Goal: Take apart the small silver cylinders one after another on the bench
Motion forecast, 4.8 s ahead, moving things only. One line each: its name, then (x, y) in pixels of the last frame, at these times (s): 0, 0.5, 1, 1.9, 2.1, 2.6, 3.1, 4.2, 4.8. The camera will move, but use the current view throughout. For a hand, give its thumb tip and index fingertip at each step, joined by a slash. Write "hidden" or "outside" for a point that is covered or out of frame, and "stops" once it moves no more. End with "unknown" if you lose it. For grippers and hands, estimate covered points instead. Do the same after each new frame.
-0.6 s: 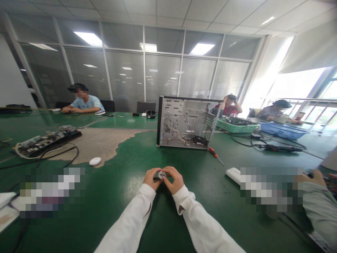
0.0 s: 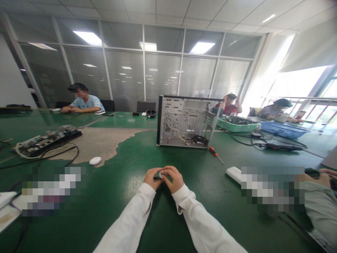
small silver cylinder: (162, 175) (164, 176) (154, 170) (155, 171) (155, 171) (155, 172) (166, 176) (287, 216) (278, 206)
tiny metal part: hidden hidden hidden (177, 172) (174, 172) (170, 175) stops
left hand: (163, 179)/(163, 170) (165, 181)/(165, 171) (155, 175)/(153, 166) (153, 179)/(152, 169) (153, 179)/(153, 169) (154, 179)/(153, 169) (159, 181)/(163, 176) stops
right hand: (163, 177)/(161, 174) (168, 172)/(166, 171) (179, 175)/(178, 171) (184, 175)/(180, 170) (178, 176)/(174, 172) (179, 173)/(175, 167) (166, 182)/(164, 168) (280, 217)/(300, 207) (274, 211)/(287, 198)

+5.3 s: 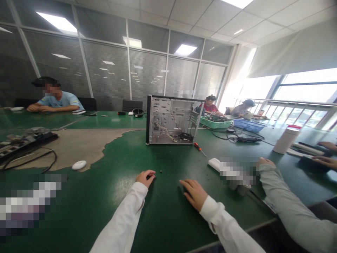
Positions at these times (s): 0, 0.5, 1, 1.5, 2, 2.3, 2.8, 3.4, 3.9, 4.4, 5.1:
small silver cylinder: hidden hidden hidden hidden (235, 180) (235, 179) (160, 170) (151, 171) (154, 172) (158, 175) (157, 174)
right hand: (189, 190)/(182, 179) (165, 173)/(161, 174) (210, 186)/(208, 181) (246, 182)/(245, 179) (234, 183)/(233, 175) (232, 181)/(230, 175) (160, 175)/(159, 161) (161, 177)/(160, 162) (159, 179)/(158, 166) (160, 178)/(159, 170) (162, 179)/(159, 171)

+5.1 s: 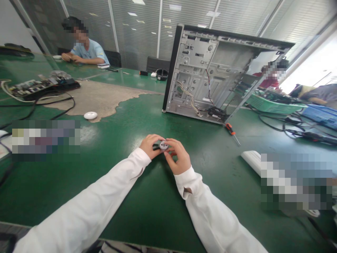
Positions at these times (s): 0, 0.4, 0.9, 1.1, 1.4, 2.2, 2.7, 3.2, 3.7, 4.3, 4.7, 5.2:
small silver cylinder: (163, 146) (163, 147) (165, 146) (166, 146) (165, 147) (164, 146) (168, 148) (172, 152) (173, 146) (165, 147) (166, 148) (164, 145)
left hand: (164, 149)/(165, 142) (165, 152)/(166, 142) (166, 153)/(167, 142) (165, 153)/(165, 146) (165, 152)/(164, 147) (168, 150)/(164, 141) (169, 153)/(168, 143) (167, 154)/(176, 149) (168, 156)/(170, 146) (165, 155)/(164, 147) (168, 156)/(167, 146) (165, 153)/(164, 143)
right hand: (167, 154)/(164, 144) (169, 153)/(163, 145) (168, 153)/(166, 140) (168, 152)/(168, 140) (168, 150)/(170, 140) (170, 147)/(168, 151) (172, 146)/(166, 149) (176, 145)/(173, 142) (173, 148)/(178, 140) (164, 152)/(169, 139) (169, 148)/(167, 143) (175, 146)/(174, 143)

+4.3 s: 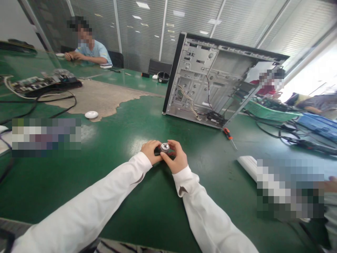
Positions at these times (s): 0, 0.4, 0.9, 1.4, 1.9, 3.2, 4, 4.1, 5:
small silver cylinder: (164, 149) (165, 150) (163, 147) (159, 144) (159, 144) (279, 231) (303, 228) stops
left hand: (164, 156)/(163, 149) (167, 157)/(166, 148) (164, 154)/(163, 145) (158, 151)/(158, 141) (157, 151)/(158, 141) (159, 148)/(163, 141) stops
right hand: (163, 153)/(168, 141) (169, 150)/(167, 145) (174, 148)/(173, 145) (184, 155)/(178, 145) (184, 154)/(180, 145) (260, 226)/(275, 214) (199, 180)/(197, 164) (180, 167)/(176, 153) (322, 218)/(328, 216)

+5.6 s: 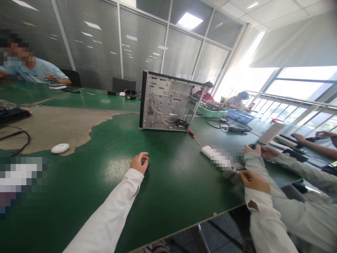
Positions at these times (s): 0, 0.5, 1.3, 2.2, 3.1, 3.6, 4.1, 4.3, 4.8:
small silver cylinder: hidden (229, 169) (146, 155) (148, 156) (148, 156) (147, 156) (147, 155) (147, 154) (155, 160)
left hand: (146, 161)/(148, 155) (146, 161)/(148, 155) (142, 163)/(143, 153) (149, 162)/(147, 155) (145, 153)/(145, 153) (145, 155)/(142, 151) (146, 157)/(145, 150) (147, 158)/(145, 149) (152, 165)/(155, 155)
right hand: (240, 172)/(241, 173) (226, 168)/(227, 162) (148, 162)/(150, 145) (153, 162)/(149, 152) (154, 158)/(153, 152) (155, 157)/(155, 155) (153, 159)/(152, 159) (154, 158)/(153, 157) (156, 154)/(152, 155)

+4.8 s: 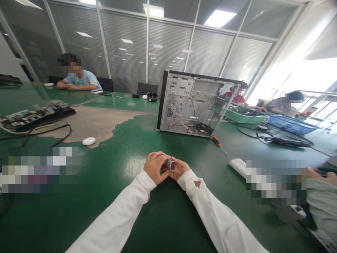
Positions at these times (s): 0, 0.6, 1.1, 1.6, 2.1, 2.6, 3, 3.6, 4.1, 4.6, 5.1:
small silver cylinder: (170, 165) (170, 163) (168, 164) (167, 164) (164, 160) (159, 157) (159, 157) (160, 158) (159, 158) (184, 178) (302, 231)
left hand: (166, 170)/(170, 159) (167, 173)/(168, 155) (169, 172)/(166, 161) (168, 171)/(168, 161) (165, 166)/(164, 158) (158, 165)/(156, 157) (158, 164)/(156, 157) (157, 165)/(157, 158) (157, 165)/(158, 158) (163, 167)/(166, 162) (161, 166)/(164, 160)
right hand: (172, 158)/(167, 159) (170, 162)/(174, 151) (169, 163)/(168, 158) (170, 162)/(169, 160) (175, 158)/(173, 157) (184, 164)/(178, 158) (184, 164)/(179, 158) (184, 164)/(179, 158) (181, 164)/(178, 154) (184, 184)/(183, 170) (290, 226)/(302, 219)

